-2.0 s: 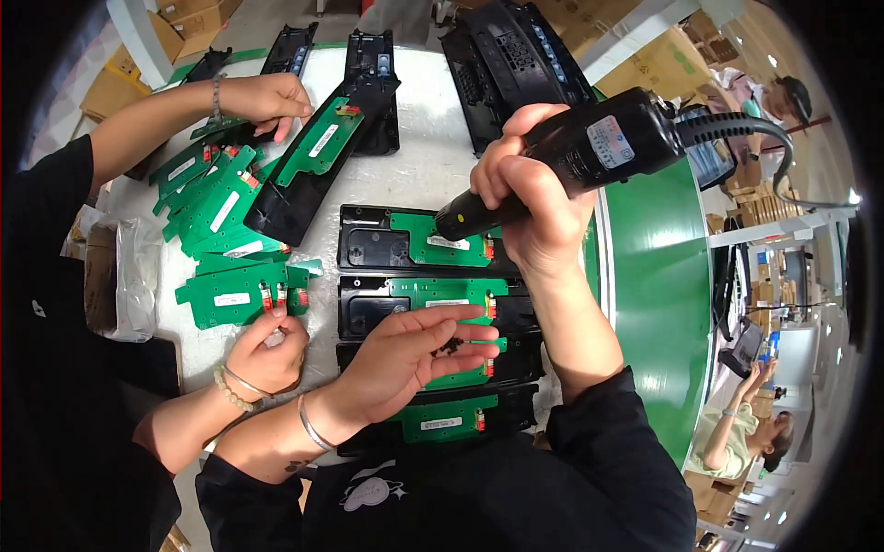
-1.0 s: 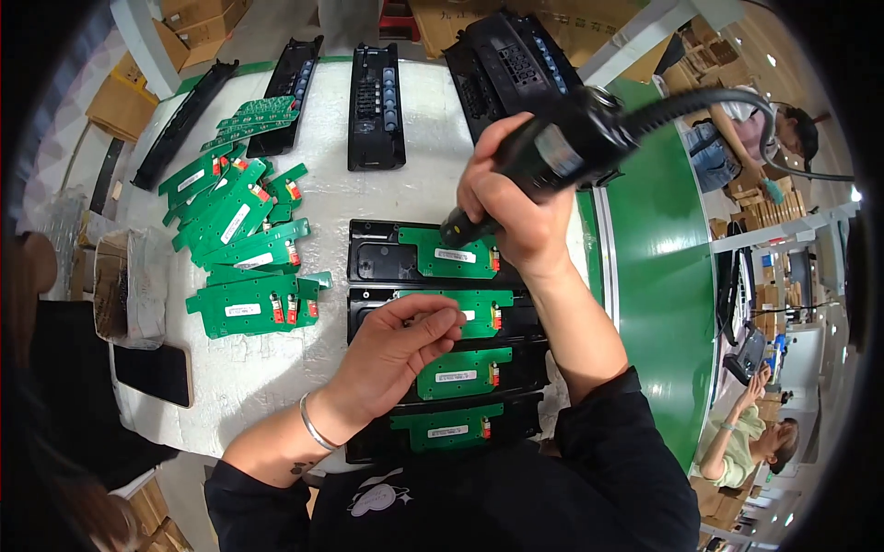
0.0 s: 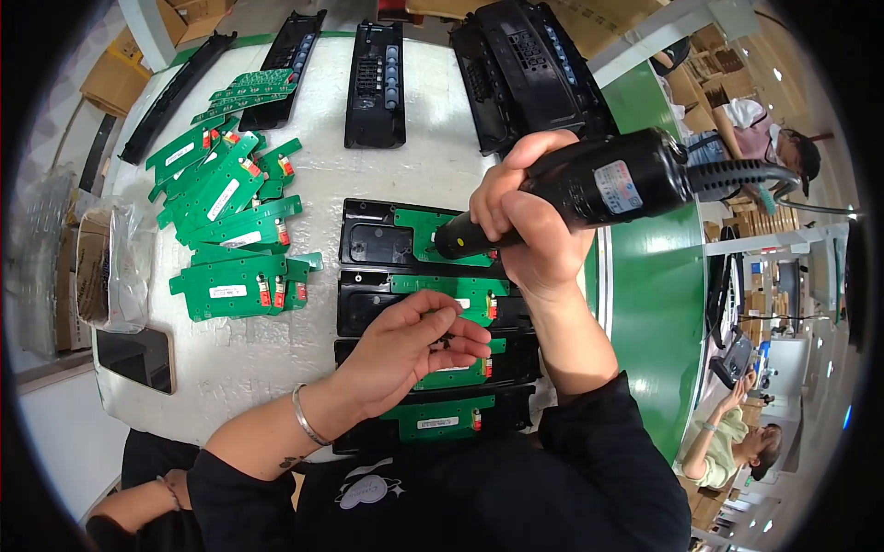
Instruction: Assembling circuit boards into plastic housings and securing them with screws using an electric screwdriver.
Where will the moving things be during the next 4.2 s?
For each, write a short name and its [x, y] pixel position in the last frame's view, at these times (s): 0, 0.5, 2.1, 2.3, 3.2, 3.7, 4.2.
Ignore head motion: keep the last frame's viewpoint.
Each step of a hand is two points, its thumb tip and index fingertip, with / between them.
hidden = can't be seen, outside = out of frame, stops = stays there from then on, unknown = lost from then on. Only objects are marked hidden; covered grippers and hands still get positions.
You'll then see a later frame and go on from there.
black electric screwdriver: [569, 189] [551, 187] [591, 210] [581, 205] [635, 242] [616, 221] [673, 346]
left hand: [449, 309]/[475, 312] [442, 301]/[457, 290] [451, 316]/[465, 314] [443, 307]/[455, 297] [447, 314]/[480, 318] [458, 331]/[470, 325] [435, 307]/[451, 309]
right hand: [509, 198]/[521, 153] [475, 205]/[490, 174] [530, 214]/[545, 186] [517, 210]/[531, 184] [596, 232]/[609, 193] [571, 215]/[584, 191] [677, 370]/[701, 316]

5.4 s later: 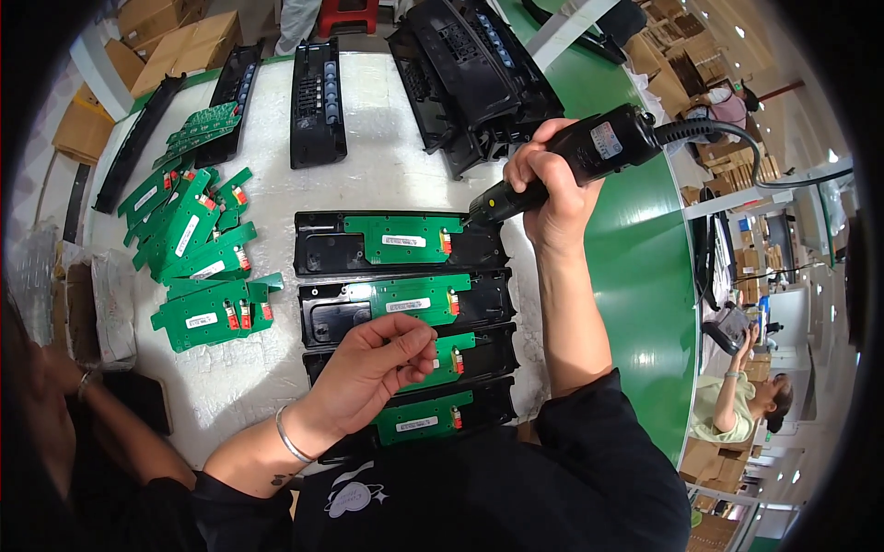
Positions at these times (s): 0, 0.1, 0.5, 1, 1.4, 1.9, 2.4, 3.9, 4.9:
black electric screwdriver: [569, 161] [570, 161] [581, 177] [616, 381] [523, 229] [484, 203] [604, 395] [600, 441] [516, 308]
handful of small black screws: hidden hidden hidden hidden [430, 385] hidden hidden hidden [400, 396]
left hand: [417, 333]/[430, 334] [420, 331]/[433, 330] [407, 321]/[422, 319] [395, 321]/[421, 324] [427, 356]/[456, 356] [412, 350]/[428, 339] [380, 331]/[400, 330] [380, 358]/[397, 350] [391, 376]/[422, 361]
right hand: [537, 152]/[542, 136] [535, 153]/[541, 141] [546, 174]/[549, 143] [617, 427]/[664, 372] [449, 237]/[467, 203] [408, 235]/[423, 206] [616, 435]/[659, 373] [612, 487]/[663, 428] [451, 315]/[467, 268]

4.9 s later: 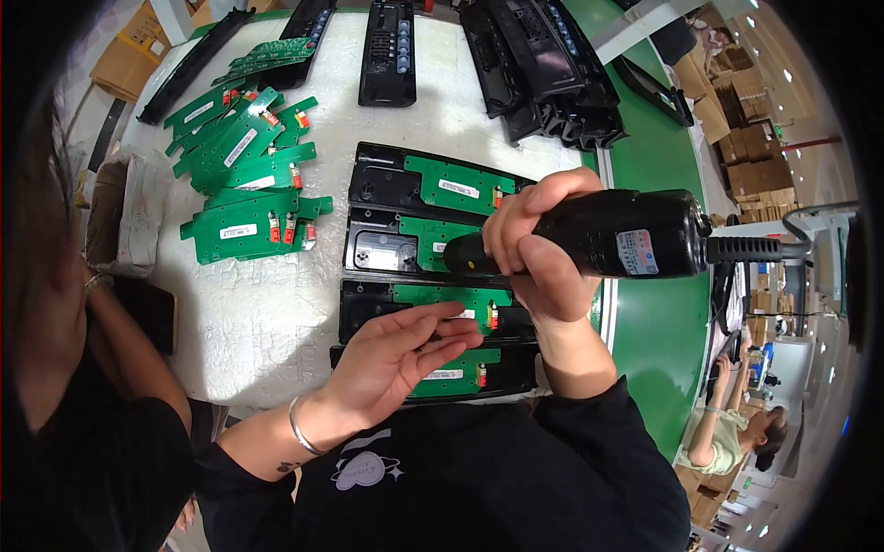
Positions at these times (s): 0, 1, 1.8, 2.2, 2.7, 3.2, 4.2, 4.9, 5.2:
black electric screwdriver: [580, 237] [642, 351] [639, 369] [556, 182] [499, 133] [470, 118] [683, 349] [633, 233] [614, 213]
handful of small black screws: [434, 337] hidden hidden [432, 340] hidden hidden hidden [474, 338] [476, 339]
left hand: [430, 312]/[461, 305] [402, 291]/[421, 284] [404, 288]/[426, 296] [430, 302]/[470, 303] [423, 316]/[438, 308] [421, 302]/[436, 289] [433, 272]/[450, 279] [472, 295]/[509, 304] [471, 323]/[495, 323]
right hand: [518, 238]/[540, 194] [650, 396]/[704, 338] [645, 435]/[695, 375] [485, 178]/[497, 130] [419, 163]/[433, 137] [394, 162]/[394, 118] [686, 407]/[739, 345] [592, 224]/[606, 180] [563, 207]/[582, 175]

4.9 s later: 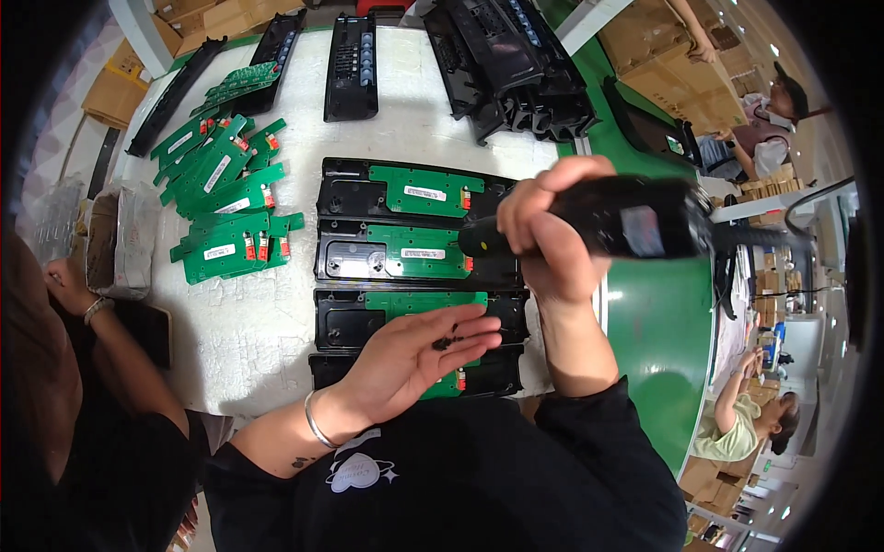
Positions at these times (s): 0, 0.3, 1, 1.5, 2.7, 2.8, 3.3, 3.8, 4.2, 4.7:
black electric screwdriver: [591, 221] [575, 202] [650, 331] [618, 263] [659, 331] [656, 362] [638, 257] [606, 192] [596, 179] [655, 361]
left hand: [440, 299]/[482, 306] [442, 327]/[467, 326] [426, 295]/[444, 293] [449, 302]/[489, 309] [426, 302]/[442, 304] [418, 295]/[437, 295] [471, 321]/[504, 319] [459, 335]/[475, 332] [451, 326]/[465, 317] [443, 309]/[460, 314]
right hand: [543, 216]/[556, 168] [518, 201]/[535, 166] [666, 379]/[709, 317] [571, 262]/[600, 210] [653, 396]/[701, 324] [665, 431]/[716, 369] [615, 243]/[634, 202] [566, 188]/[573, 165] [547, 185]/[555, 164] [660, 421]/[704, 372]

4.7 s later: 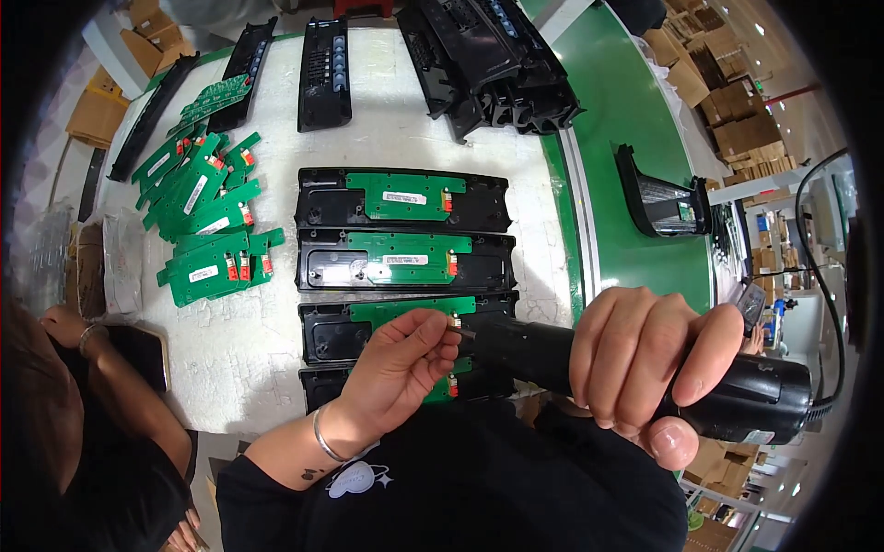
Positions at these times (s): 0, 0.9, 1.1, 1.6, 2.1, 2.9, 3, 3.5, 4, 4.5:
black electric screwdriver: [642, 375] [573, 247] [565, 231] [600, 310] [608, 380] [520, 235] [520, 234] [593, 381] [589, 410] [533, 323]
left hand: [427, 318]/[445, 321] [443, 356]/[458, 357] [439, 357]/[446, 353] [420, 328]/[432, 317] [414, 322]/[448, 321] [417, 338]/[441, 346] [415, 336]/[440, 342] [395, 330]/[411, 318] [390, 338]/[410, 335] [420, 359]/[454, 353]
right hand: [648, 438]/[695, 386] [513, 249]/[527, 208] [500, 241]/[516, 208] [575, 335]/[607, 287] [592, 428]/[643, 377] [429, 243]/[444, 218] [428, 244]/[442, 219] [613, 447]/[670, 385] [596, 497]/[659, 451] [494, 341]/[517, 284]

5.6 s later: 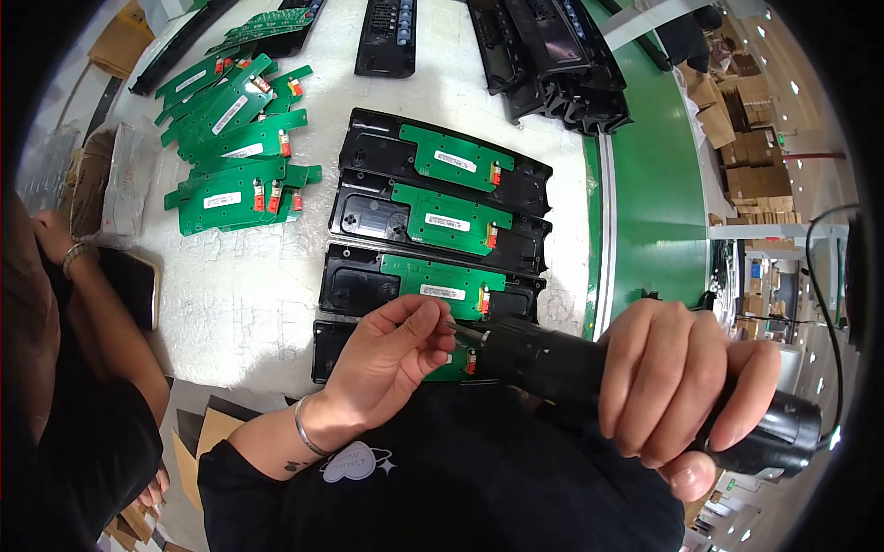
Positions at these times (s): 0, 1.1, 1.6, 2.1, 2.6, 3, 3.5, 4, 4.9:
black electric screwdriver: [655, 393] [513, 258] [644, 407] [607, 324] [578, 293] [614, 336] [624, 431] [566, 344] [629, 428]
left hand: [422, 307]/[446, 305] [423, 348]/[437, 343] [398, 310]/[422, 313] [433, 315]/[473, 322] [441, 350]/[457, 354] [425, 332]/[441, 322] [416, 330]/[437, 330] [432, 358]/[460, 358] [418, 337]/[439, 331]
right hand: [659, 487]/[724, 428] [387, 267]/[412, 233] [649, 507]/[718, 452] [570, 348]/[601, 285] [509, 301]/[534, 258] [577, 369]/[627, 324] [612, 517]/[674, 471] [516, 362]/[540, 303] [626, 507]/[690, 453]

